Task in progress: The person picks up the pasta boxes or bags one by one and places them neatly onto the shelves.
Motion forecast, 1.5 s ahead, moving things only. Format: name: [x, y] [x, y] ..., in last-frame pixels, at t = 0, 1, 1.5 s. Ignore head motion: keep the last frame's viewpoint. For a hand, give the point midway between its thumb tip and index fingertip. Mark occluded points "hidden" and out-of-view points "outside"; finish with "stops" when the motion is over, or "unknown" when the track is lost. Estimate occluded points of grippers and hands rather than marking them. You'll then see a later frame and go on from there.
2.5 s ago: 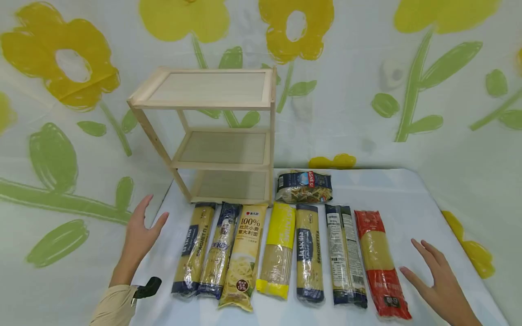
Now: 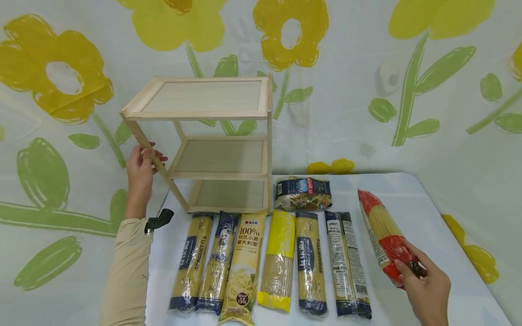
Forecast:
red spaghetti bag: [388, 239] [356, 146] [328, 100]
right hand: [401, 251] [377, 156] [350, 104]

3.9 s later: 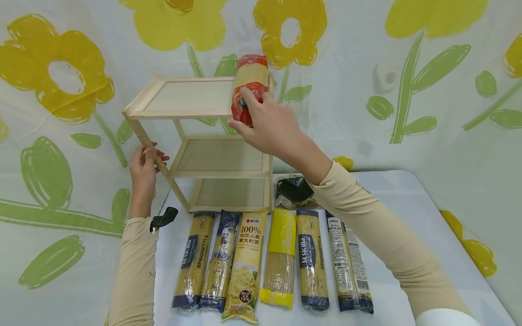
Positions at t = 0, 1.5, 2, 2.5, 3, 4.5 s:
right hand: [233, 107] [316, 173] [334, 193] [343, 216] [348, 235] [349, 270]

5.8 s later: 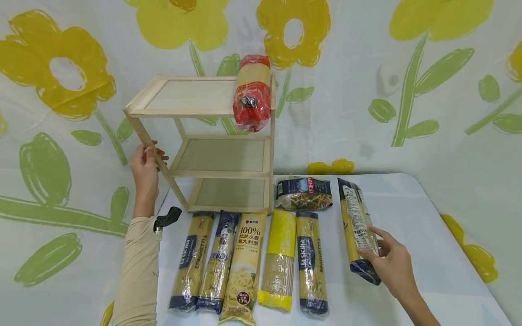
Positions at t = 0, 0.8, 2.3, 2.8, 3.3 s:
navy spaghetti bag with white printed label: [358, 231] [352, 188] [315, 96] [291, 76] [256, 61]
right hand: [364, 239] [359, 196] [326, 105] [300, 81] [263, 52]

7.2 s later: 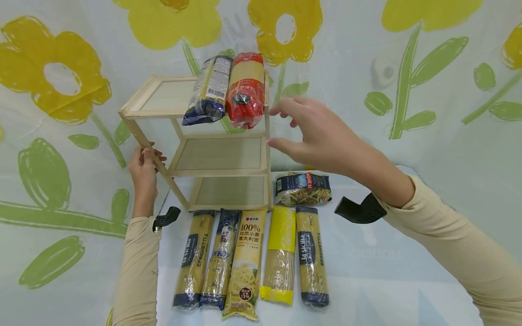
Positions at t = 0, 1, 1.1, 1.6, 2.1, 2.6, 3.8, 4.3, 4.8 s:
right hand: [268, 131] [308, 189] [311, 194] [321, 214] [320, 231] [315, 245] [305, 259] [308, 260] [310, 260]

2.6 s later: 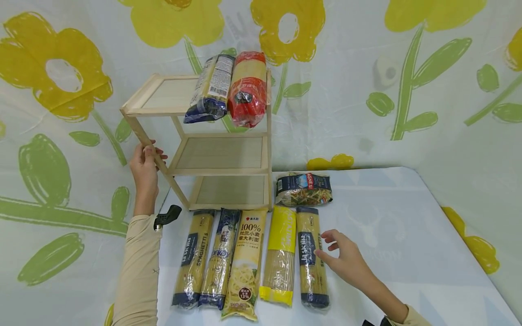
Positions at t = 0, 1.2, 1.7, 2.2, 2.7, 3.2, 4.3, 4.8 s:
navy La Sicilia spaghetti bag: [312, 256] [310, 257] [311, 257] [312, 258] [321, 241] [326, 210] [315, 148] [310, 120]
right hand: [316, 245] [306, 260] [308, 260] [311, 261] [321, 243] [327, 214] [323, 157] [319, 127]

